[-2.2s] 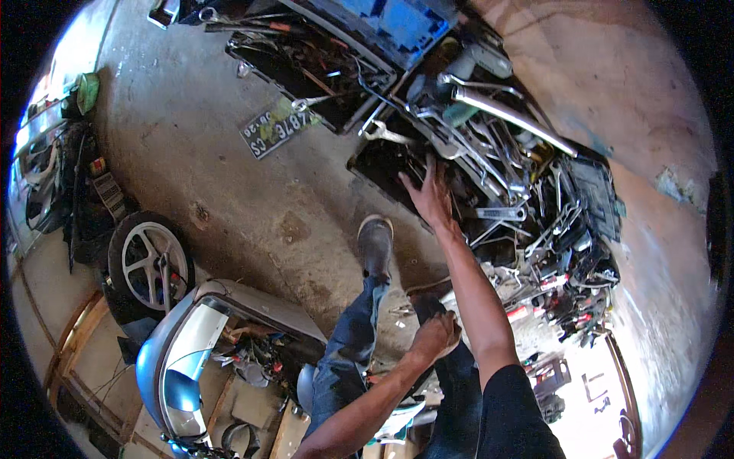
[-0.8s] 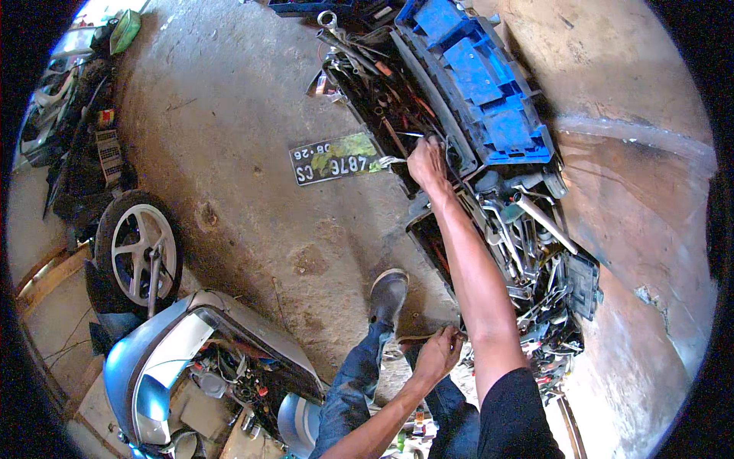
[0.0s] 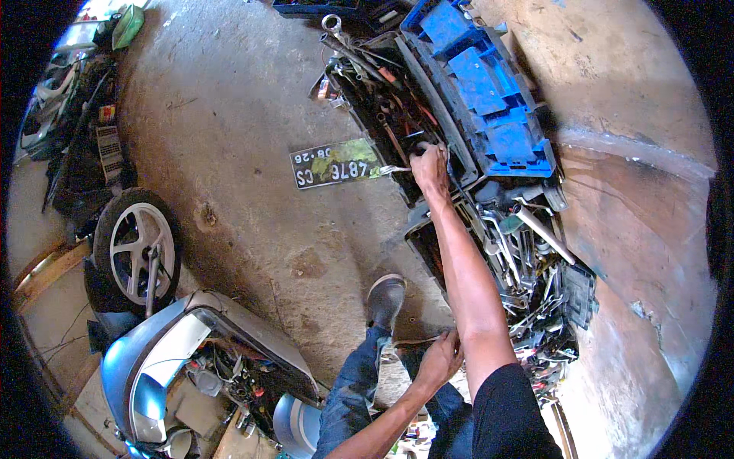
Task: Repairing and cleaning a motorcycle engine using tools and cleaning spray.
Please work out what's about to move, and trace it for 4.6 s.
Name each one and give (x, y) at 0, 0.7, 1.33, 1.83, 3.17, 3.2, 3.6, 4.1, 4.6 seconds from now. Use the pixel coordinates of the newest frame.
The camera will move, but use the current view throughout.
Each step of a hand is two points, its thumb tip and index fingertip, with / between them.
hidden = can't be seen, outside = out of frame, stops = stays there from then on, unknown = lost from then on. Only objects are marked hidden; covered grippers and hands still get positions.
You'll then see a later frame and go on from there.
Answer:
silver open-end wrench: hidden hidden hidden (381, 110) (429, 382) (423, 383) (381, 389) (392, 387) (416, 347)
thin metal bolt: (417, 341) (411, 342) (401, 342) (409, 344) (400, 389) (398, 388) (372, 382) (378, 370) (393, 332)
left hand: (460, 345)/(455, 334) (458, 342)/(453, 332) (451, 341)/(446, 333) (459, 336)/(454, 329) (393, 380)/(412, 378) (386, 378)/(408, 374) (357, 360)/(376, 377) (373, 355)/(387, 365) (396, 327)/(404, 337)
right hand: (408, 151)/(415, 149) (403, 144)/(414, 142) (391, 103)/(398, 97) (390, 113)/(396, 108) (435, 409)/(434, 394) (429, 413)/(429, 396) (380, 418)/(387, 404) (392, 404)/(395, 397) (425, 365)/(426, 362)

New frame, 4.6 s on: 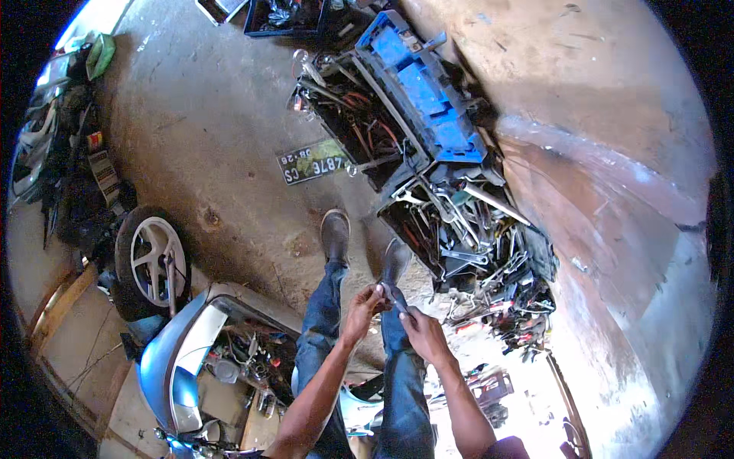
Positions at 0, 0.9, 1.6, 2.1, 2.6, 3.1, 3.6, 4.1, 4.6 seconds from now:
silver open-end wrench: (397, 301) (366, 275) (390, 141) hidden hidden hidden hidden hidden hidden
long dark open-end wrench: hidden hidden hidden hidden hidden hidden (341, 134) (361, 177) (369, 325)
thin metal bolt: (378, 290) (358, 271) (373, 278) (375, 274) (395, 251) (383, 294) (368, 291) (356, 335) (334, 369)
left hand: (379, 286)/(387, 293) (355, 266)/(362, 270) (372, 276)/(383, 279) (376, 273)/(385, 275) (398, 253)/(390, 252) (389, 294)/(383, 289) (381, 289)/(378, 289) (353, 331)/(355, 330) (333, 367)/(342, 369)
right hand: (404, 314)/(407, 313) (370, 282)/(372, 274) (389, 151)/(390, 139) (406, 228)/(407, 222) (409, 243)/(413, 236) (352, 138)/(353, 138) (342, 141)/(352, 134) (363, 191)/(359, 179) (382, 340)/(377, 298)

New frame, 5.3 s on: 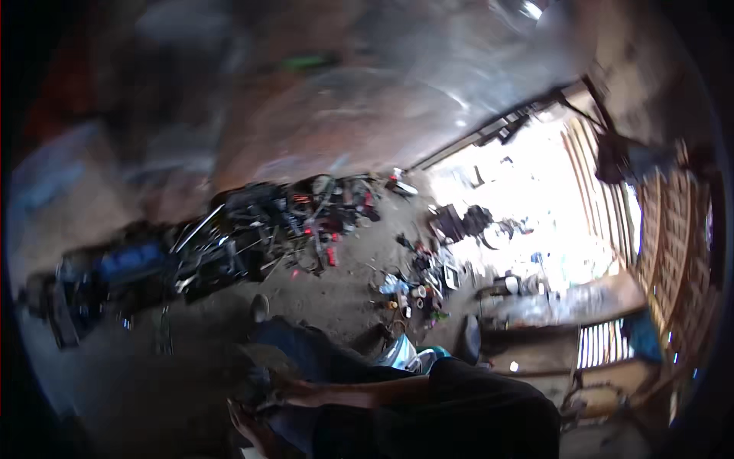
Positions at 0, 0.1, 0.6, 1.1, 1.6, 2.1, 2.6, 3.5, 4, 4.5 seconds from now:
long dark open-end wrench: (266, 402) (276, 407) (369, 331) (429, 293) (442, 292) (440, 254) (452, 234) (458, 228) stops
thin metal bolt: hidden hidden hidden (403, 274) (421, 209) (431, 169) hidden hidden hidden hidden
left hand: (232, 408)/(227, 399) (242, 399)/(234, 391) (333, 328)/(327, 321) (404, 274)/(402, 277) (334, 224)/(327, 224) (432, 171)/(430, 173) (454, 199)/(453, 200) (465, 210)/(464, 210) stops
right hand: (263, 395)/(248, 378) (282, 389)/(267, 370) (379, 344)/(365, 336) (432, 295)/(427, 295) (445, 292)/(438, 288) (443, 253)/(436, 255) (455, 233)/(450, 236) (456, 227)/(453, 228) stops

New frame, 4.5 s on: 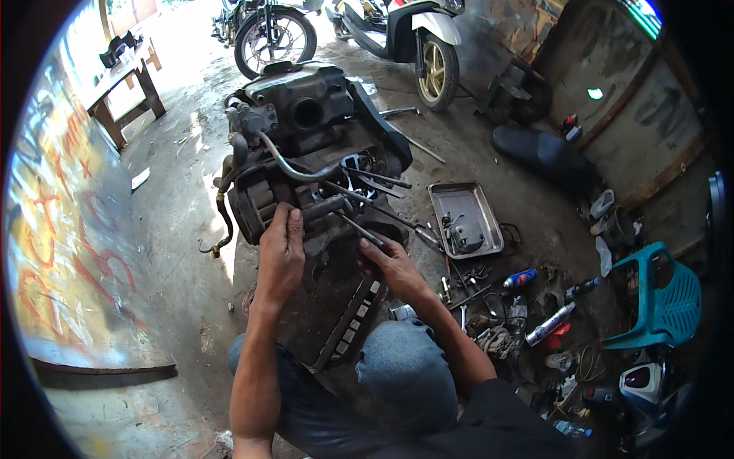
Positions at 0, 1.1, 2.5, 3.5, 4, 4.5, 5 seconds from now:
long dark open-end wrench: (367, 235) (345, 237) (337, 220) (336, 211) (345, 229) (345, 229) (367, 245)
dark cylindrical socket: (323, 208) (303, 208) (289, 209) (303, 214) (312, 216) stops
left hand: (299, 212)/(297, 223) (273, 219)/(278, 216) (257, 216)/(263, 211) (257, 206)/(268, 202) (281, 222)/(288, 218) (286, 217)/(291, 215) (288, 219)/(293, 220)
right hand: (363, 242)/(352, 237) (342, 236)/(334, 240) (336, 226)/(333, 211) (332, 215)/(329, 210) (343, 234)/(339, 221) (346, 236)/(342, 223) (367, 259)/(368, 244)

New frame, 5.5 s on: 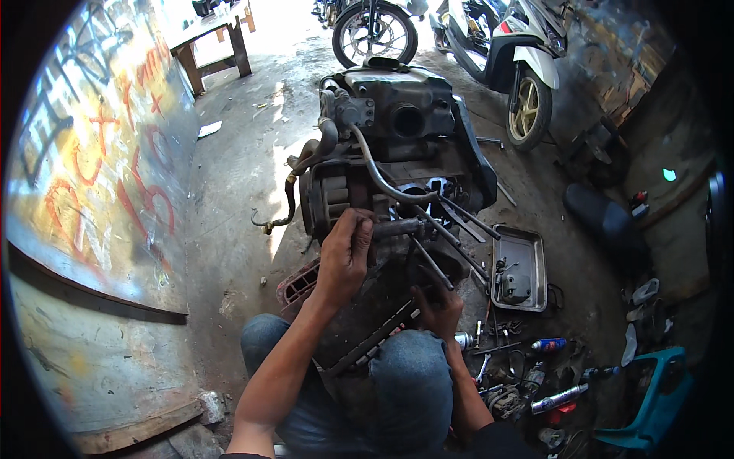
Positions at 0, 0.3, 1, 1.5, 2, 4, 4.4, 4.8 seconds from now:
long dark open-end wrench: (422, 281) (414, 269) (564, 180) (460, 173) (432, 164) (415, 171) stops
dark cylindrical socket: (393, 228) (398, 226) (404, 225) (406, 222) (399, 223) (376, 230) (381, 230) (396, 226)
left hand: (367, 221)/(370, 222) (372, 220)/(375, 222) (377, 220)/(376, 229) (381, 216)/(378, 223) (376, 216)/(378, 215) (348, 233)/(356, 225) (357, 230)/(364, 231) (369, 225)/(374, 217)
right hand: (416, 289)/(424, 271) (404, 275)/(412, 260) (592, 192)/(589, 193) (469, 115)/(479, 147) (417, 118)/(439, 140) (429, 255)/(434, 232) (428, 249)/(432, 237) (435, 239)/(444, 225)

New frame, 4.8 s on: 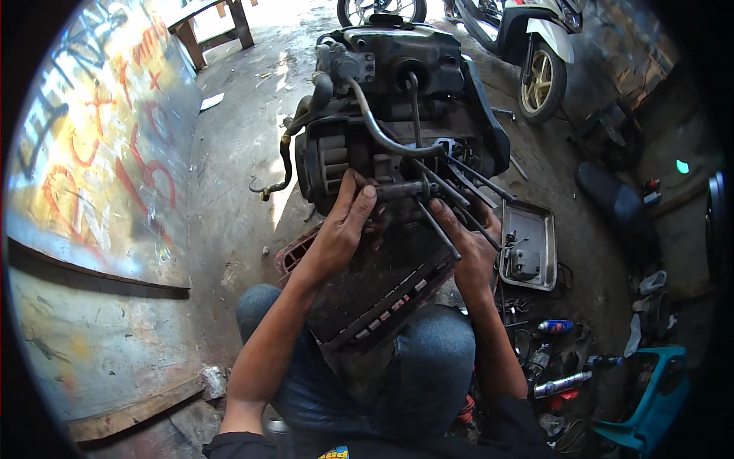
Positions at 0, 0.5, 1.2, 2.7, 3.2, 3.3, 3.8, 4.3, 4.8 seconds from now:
dark cylindrical socket: (398, 190) (402, 188) (405, 195) (406, 322) hidden hidden hidden hidden hidden
left hand: (368, 189)/(375, 181) (388, 197)/(380, 188) (397, 211)/(388, 184) (392, 330)/(401, 311) (356, 317)/(361, 309) (342, 316)/(346, 308) (330, 326)/(325, 316) (327, 319)/(324, 314) (316, 307)/(312, 304)
right hand: (440, 205)/(450, 190) (436, 200)/(451, 191) (441, 205)/(455, 196) (420, 326)/(407, 319) (447, 375)/(450, 370) (448, 378)/(452, 369) (420, 385)/(421, 375) (412, 380)/(412, 360) (439, 407)/(443, 401)

